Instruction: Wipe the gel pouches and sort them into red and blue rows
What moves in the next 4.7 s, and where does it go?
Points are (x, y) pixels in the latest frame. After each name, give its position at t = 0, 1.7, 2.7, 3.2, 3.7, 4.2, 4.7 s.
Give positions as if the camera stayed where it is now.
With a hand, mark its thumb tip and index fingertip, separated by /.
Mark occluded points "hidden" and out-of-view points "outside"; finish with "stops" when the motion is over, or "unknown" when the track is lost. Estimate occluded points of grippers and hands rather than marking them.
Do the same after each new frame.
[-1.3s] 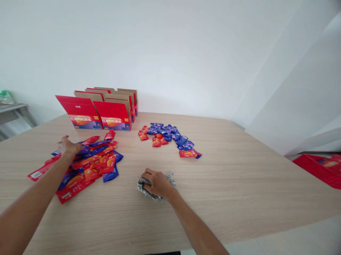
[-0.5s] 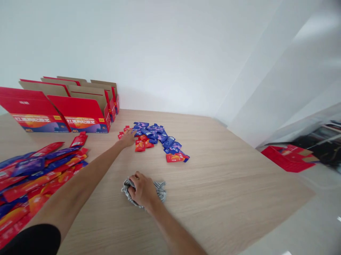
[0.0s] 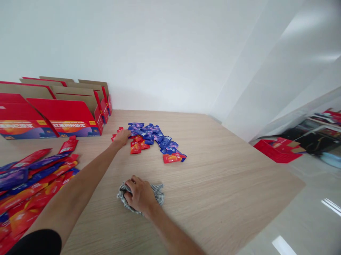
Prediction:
grey and white striped cloth: (134, 200) (127, 218) (137, 201) (148, 188) (128, 213) (133, 204) (137, 201)
blue gel pouch: hidden (115, 182) (128, 191) (137, 199) (116, 181) (119, 174) (130, 182)
left hand: (131, 134)/(131, 136) (109, 179)/(123, 176) (126, 184)/(133, 184) (136, 188)/(142, 188) (116, 181)/(126, 175) (114, 182)/(119, 167) (127, 182)/(129, 184)
right hand: (124, 193)/(124, 186) (118, 206)/(109, 201) (133, 187)/(128, 183) (146, 175)/(142, 172) (123, 201)/(115, 200) (132, 190)/(127, 189) (133, 188)/(127, 184)

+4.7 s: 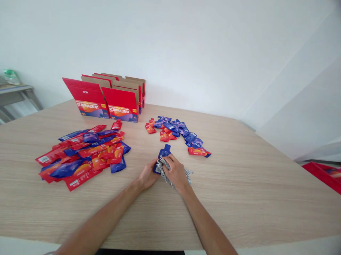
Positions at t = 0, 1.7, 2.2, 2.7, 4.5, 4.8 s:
grey and white striped cloth: (167, 174) (164, 180) (163, 179) (162, 180) (165, 174) (170, 168)
blue gel pouch: (163, 158) (139, 144) (94, 122) hidden hidden hidden
blue gel pouch: hidden hidden hidden hidden (163, 132) (165, 149)
left hand: (159, 158)/(162, 159) (137, 141)/(138, 139) (98, 125)/(93, 117) (101, 133)/(96, 126) (166, 132)/(166, 132) (162, 149)/(167, 153)
right hand: (164, 163)/(160, 159) (158, 171)/(154, 166) (157, 170)/(154, 165) (155, 170)/(153, 165) (160, 164)/(157, 160) (168, 159)/(164, 153)

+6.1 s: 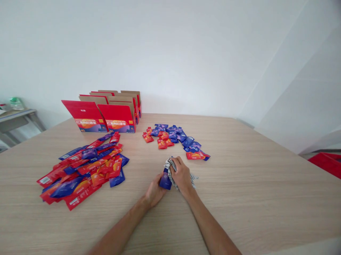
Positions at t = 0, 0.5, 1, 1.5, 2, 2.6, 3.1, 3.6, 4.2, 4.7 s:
grey and white striped cloth: (173, 174) (168, 179) (171, 175) (169, 177) (165, 186) (169, 178) (171, 177) (160, 192) (162, 190) (161, 187)
blue gel pouch: (166, 180) (162, 170) (160, 169) (153, 167) (156, 170) (164, 181) (165, 184) (153, 166) (115, 135) (105, 138)
left hand: (165, 173)/(167, 173) (160, 170)/(163, 170) (159, 167)/(160, 167) (153, 163)/(154, 159) (155, 165)/(162, 163) (161, 169)/(167, 168) (163, 171)/(169, 172) (149, 162)/(158, 160) (117, 139)/(115, 133) (102, 144)/(101, 144)
right hand: (171, 165)/(168, 160) (164, 171)/(160, 166) (171, 164)/(168, 162) (168, 168)/(164, 166) (160, 178)/(154, 175) (166, 169)/(162, 165) (168, 168)/(164, 164) (154, 184)/(149, 180) (154, 183)/(150, 177) (154, 182)/(151, 176)

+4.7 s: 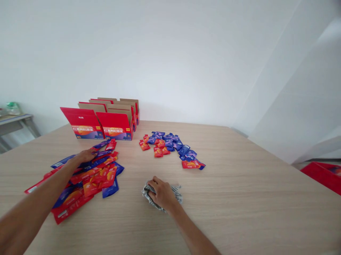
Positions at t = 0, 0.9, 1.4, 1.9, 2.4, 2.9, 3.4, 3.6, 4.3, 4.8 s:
grey and white striped cloth: (156, 198) (156, 197) (157, 196) (160, 193) (156, 194) (165, 184) (168, 183) (163, 190) stops
red gel pouch: (158, 152) (158, 152) (157, 150) (156, 156) (159, 173) (157, 187) (159, 191) (156, 184) (151, 178) (152, 179)
left hand: (98, 152)/(96, 152) (154, 153)/(151, 149) (163, 155)/(157, 147) (156, 154)/(156, 161) (152, 175)/(161, 180) (155, 178)/(161, 177) (158, 180)/(163, 180) (156, 179)/(160, 179) (151, 174)/(155, 173) (150, 174)/(156, 172)
right hand: (149, 192)/(146, 186) (148, 191)/(147, 185) (149, 190)/(149, 185) (154, 184)/(151, 180) (151, 187)/(148, 180) (162, 177)/(160, 172) (166, 175)/(163, 170) (160, 180)/(157, 175) (163, 177)/(160, 175) (160, 181)/(155, 178)

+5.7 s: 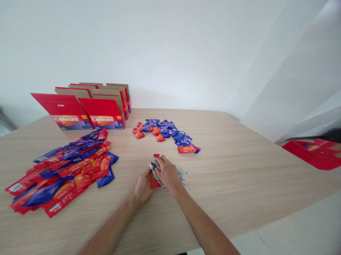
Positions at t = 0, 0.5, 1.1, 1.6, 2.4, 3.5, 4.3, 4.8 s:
grey and white striped cloth: (160, 175) (162, 173) (153, 188) (152, 187) (151, 185) (153, 180) (155, 178) (164, 169)
red gel pouch: (155, 174) (157, 180) (140, 161) hidden hidden hidden hidden hidden
blue gel pouch: hidden hidden hidden hidden hidden (158, 134) (159, 155) (158, 163)
left hand: (153, 167)/(158, 163) (154, 167)/(159, 166) (140, 157)/(143, 153) unknown
right hand: (156, 165)/(153, 161) (158, 164)/(154, 159) (144, 181)/(141, 178) (143, 180)/(142, 176) (143, 179)/(142, 173) (144, 175)/(143, 169) (150, 170)/(147, 165) (161, 161)/(158, 156)

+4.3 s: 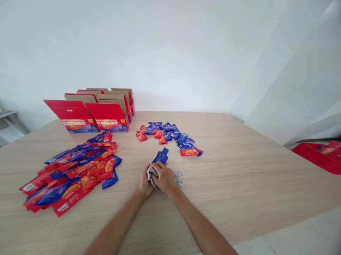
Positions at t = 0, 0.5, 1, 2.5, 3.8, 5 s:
grey and white striped cloth: (158, 181) (167, 172) (173, 166) (165, 174) (157, 183) (155, 186)
blue gel pouch: (161, 157) (160, 165) (165, 171) (156, 163) (154, 159) (98, 137)
left hand: (152, 163)/(158, 165) (156, 164)/(160, 163) (161, 166)/(165, 164) (152, 161)/(154, 157) (150, 162)/(153, 160) (102, 140)/(99, 139)
right hand: (153, 172)/(150, 168) (163, 164)/(161, 159) (171, 158)/(168, 154) (159, 168)/(155, 163) (151, 175)/(149, 170) (143, 185)/(142, 179)

